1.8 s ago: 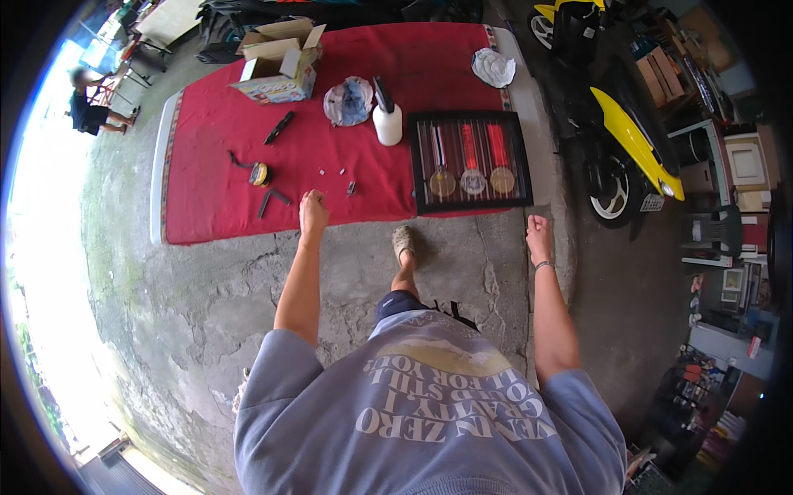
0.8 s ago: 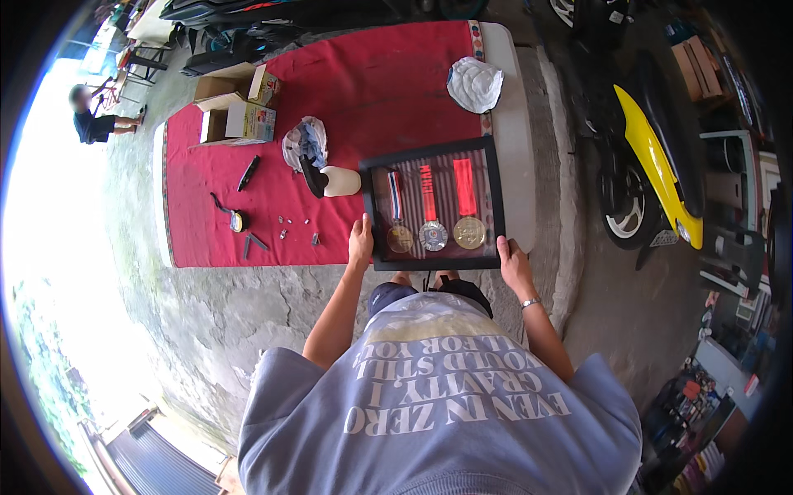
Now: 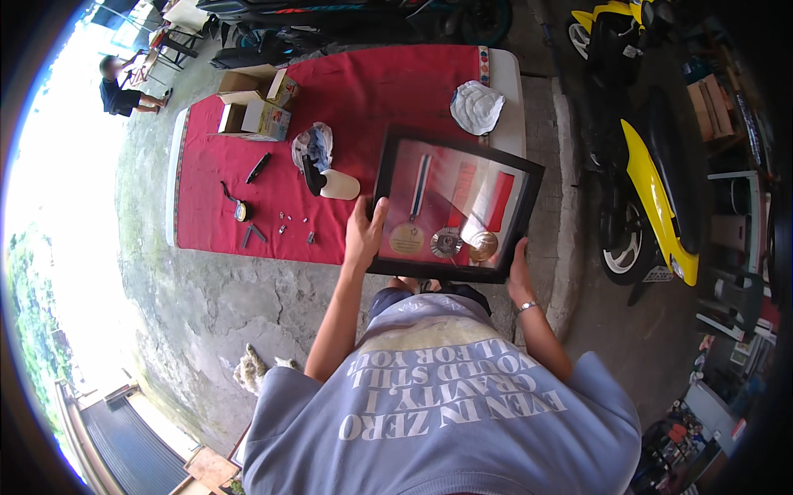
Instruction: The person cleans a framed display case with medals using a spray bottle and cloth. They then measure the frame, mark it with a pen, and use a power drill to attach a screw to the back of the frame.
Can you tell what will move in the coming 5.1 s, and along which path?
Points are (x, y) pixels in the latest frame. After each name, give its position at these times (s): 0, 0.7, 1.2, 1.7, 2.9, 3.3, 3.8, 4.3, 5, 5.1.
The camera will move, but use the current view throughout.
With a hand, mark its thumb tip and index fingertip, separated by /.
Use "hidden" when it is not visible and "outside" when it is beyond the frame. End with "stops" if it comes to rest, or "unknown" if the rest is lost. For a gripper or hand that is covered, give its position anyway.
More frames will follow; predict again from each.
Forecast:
framed medal display case: (451, 207) (456, 140) (419, 183) (420, 218) (406, 205) stops
yellow and black tape measure: (243, 210) (243, 210) (243, 210) (243, 210) (243, 210) (243, 210) (223, 210) (228, 228) (220, 239) (220, 238)
black marker pen: (258, 168) (258, 168) (258, 168) (258, 168) (258, 168) (258, 168) (262, 175) (290, 174) (228, 171) (222, 172)
white spray bottle with black nozzle: (335, 184) (335, 184) (335, 184) (335, 184) (335, 184) (335, 184) (335, 184) (325, 184) (255, 180) (247, 175)
left hand: (383, 200)/(377, 204) (433, 151)/(417, 115) (408, 224)/(406, 194) (408, 278)/(418, 262) (311, 262)/(303, 251) (254, 229)/(238, 212) (214, 214)/(226, 200) (215, 237)/(235, 216) (211, 243)/(225, 228) (212, 240)/(226, 225)
right hand: (520, 239)/(497, 242) (473, 182)/(442, 188) (510, 182)/(473, 190) (473, 240)/(473, 244) (385, 253)/(398, 253) (282, 214)/(284, 210) (270, 173)/(267, 168) (286, 181)/(299, 172) (236, 175)/(237, 164) (230, 175)/(231, 163)

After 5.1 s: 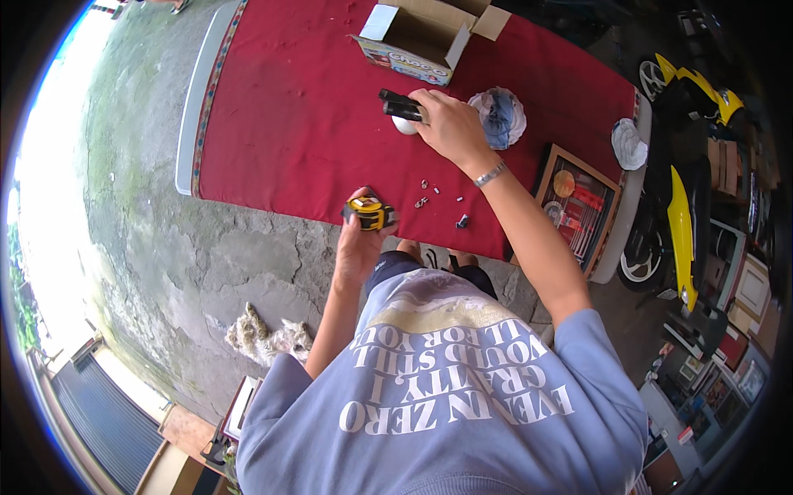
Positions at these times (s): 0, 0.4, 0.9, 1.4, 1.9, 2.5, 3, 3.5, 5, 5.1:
yellow and black tape measure: (368, 214) (429, 207) (517, 147) (525, 129) (524, 132) stops
black marker pen: (404, 110) (484, 168) (628, 198) (631, 193) (637, 164) (633, 146) (633, 145) (626, 134) (624, 128) (625, 127)
left hand: (356, 216)/(366, 190) (427, 227)/(419, 185) (531, 155)/(503, 133) (532, 137)/(510, 116) stops
right hand: (411, 118)/(418, 101) (458, 176)/(463, 168) (608, 194)/(606, 197) (618, 189)/(616, 194) (639, 169)/(629, 157) (634, 152)/(625, 138) (631, 148)/(624, 137) (627, 137)/(616, 132) (625, 122)/(620, 113) (625, 122)/(620, 117)

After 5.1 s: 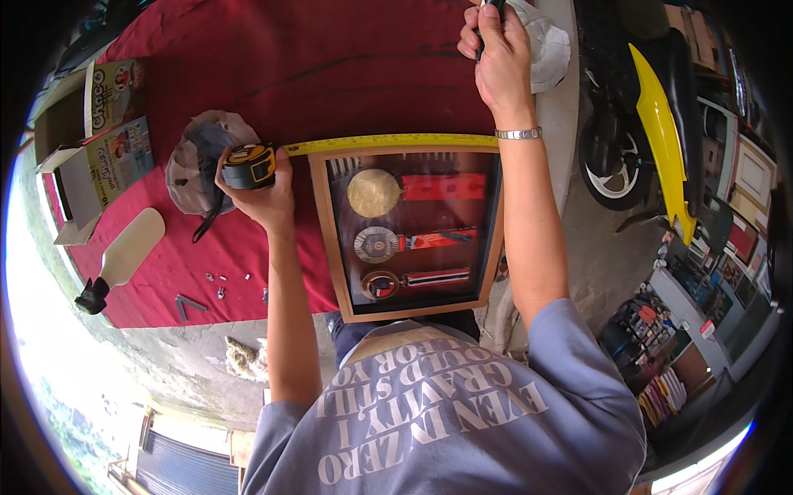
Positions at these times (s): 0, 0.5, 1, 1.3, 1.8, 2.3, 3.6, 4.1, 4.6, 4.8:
yellow and black tape measure: (249, 167) (252, 164) (249, 166) (248, 165) (246, 164) (247, 163) (300, 320) stops
black marker pen: (487, 19) (505, 15) (553, 146) (531, 175) (521, 174) (518, 172) (527, 326) (489, 326) (478, 327) (478, 327)
left hand: (283, 146)/(234, 147) (287, 147)/(234, 148) (282, 146)/(230, 149) (278, 146)/(228, 149) (275, 144)/(223, 149) (277, 144)/(222, 148) (315, 297)/(278, 302) stops
right hand: (486, 7)/outside (486, 14)/(480, 3) (543, 130)/(551, 122) (504, 158)/(510, 143) (488, 157)/(496, 146) (485, 155)/(494, 143) (521, 318)/(532, 301) (469, 319)/(479, 307) (456, 318)/(465, 308) (456, 317)/(465, 307)

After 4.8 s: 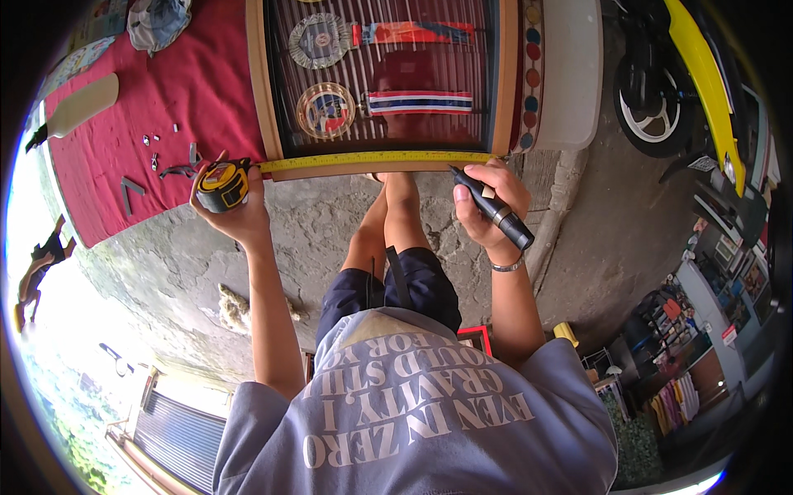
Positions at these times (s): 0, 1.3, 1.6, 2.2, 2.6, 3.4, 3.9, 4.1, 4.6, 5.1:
yellow and black tape measure: (223, 186) (166, 108) (173, 98) (189, 78) stops
black marker pen: (493, 209) (666, 164) (673, 83) hidden hidden (234, 455) outside outside (269, 475) hidden
black marker cap: hidden hidden hidden hidden (166, 70) (232, 436) outside outside (295, 476) hidden
left hand: (253, 164)/(205, 170) (196, 103)/(158, 106) (243, 7)/outside outside (200, 41)/(185, 32) (215, 447)/(230, 413) outside outside outside/(215, 463) (419, 338)/(424, 320)
right hand: (456, 189)/(470, 170) (668, 131)/(651, 98) (639, 38)/(638, 14) unknown

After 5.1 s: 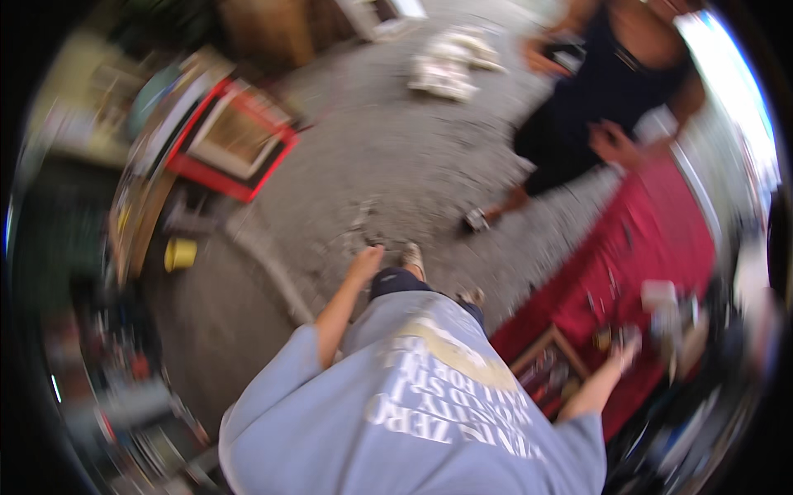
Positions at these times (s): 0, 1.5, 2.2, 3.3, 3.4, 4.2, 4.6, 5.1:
black and red cordless drill: hidden (138, 171) (138, 171) (140, 114) (133, 121) (198, 220) (263, 268) (312, 310)
left hand: (396, 244)/(397, 252) (238, 298)/(243, 298) (142, 214)/(140, 214) (147, 211)/(145, 210) (147, 212)/(145, 211) (193, 155)/(196, 153) (286, 140)/(290, 140) (402, 181)/(405, 180)
right hand: (648, 345)/(642, 340) (212, 188)/(218, 185) (136, 169)/(141, 161) (142, 119)/(147, 117) (136, 128)/(139, 126) (192, 215)/(195, 218) (260, 257)/(266, 267) (312, 305)/(310, 311)

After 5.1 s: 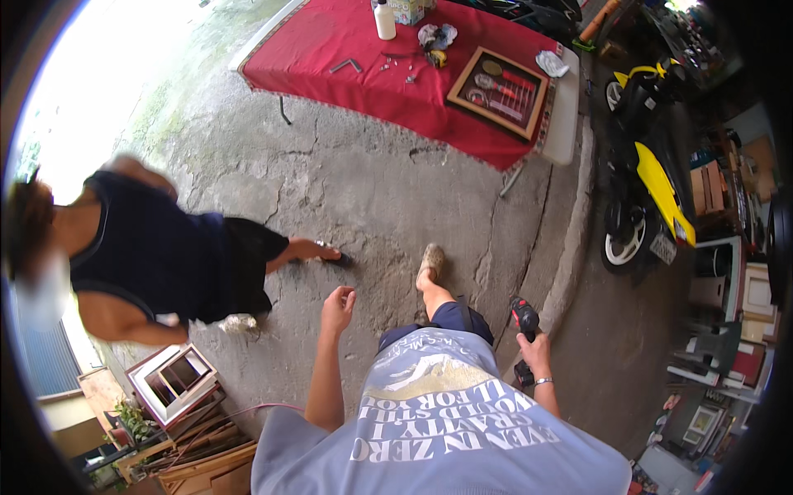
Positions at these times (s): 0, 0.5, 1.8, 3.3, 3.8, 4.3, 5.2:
black and red cordless drill: (525, 332) (518, 51) (497, 35) (497, 35) (528, 25) (575, 82) (584, 97)
small metal hanger with screw: hidden (387, 57) (387, 68) (470, 49) (494, 52) (523, 62) (525, 62)
left hand: (354, 293)/(351, 291) (377, 124)/(373, 124) (382, 88)/(382, 94) (464, 66)/(463, 70) (493, 71)/(492, 72) (524, 80)/(523, 81) (530, 79)/(523, 82)
right hand: (520, 334)/(526, 333) (534, 74)/(532, 47) (384, 87)/(388, 83) (510, 50)/(508, 34) (522, 33)/(521, 27) (570, 88)/(571, 91) (582, 106)/(583, 106)

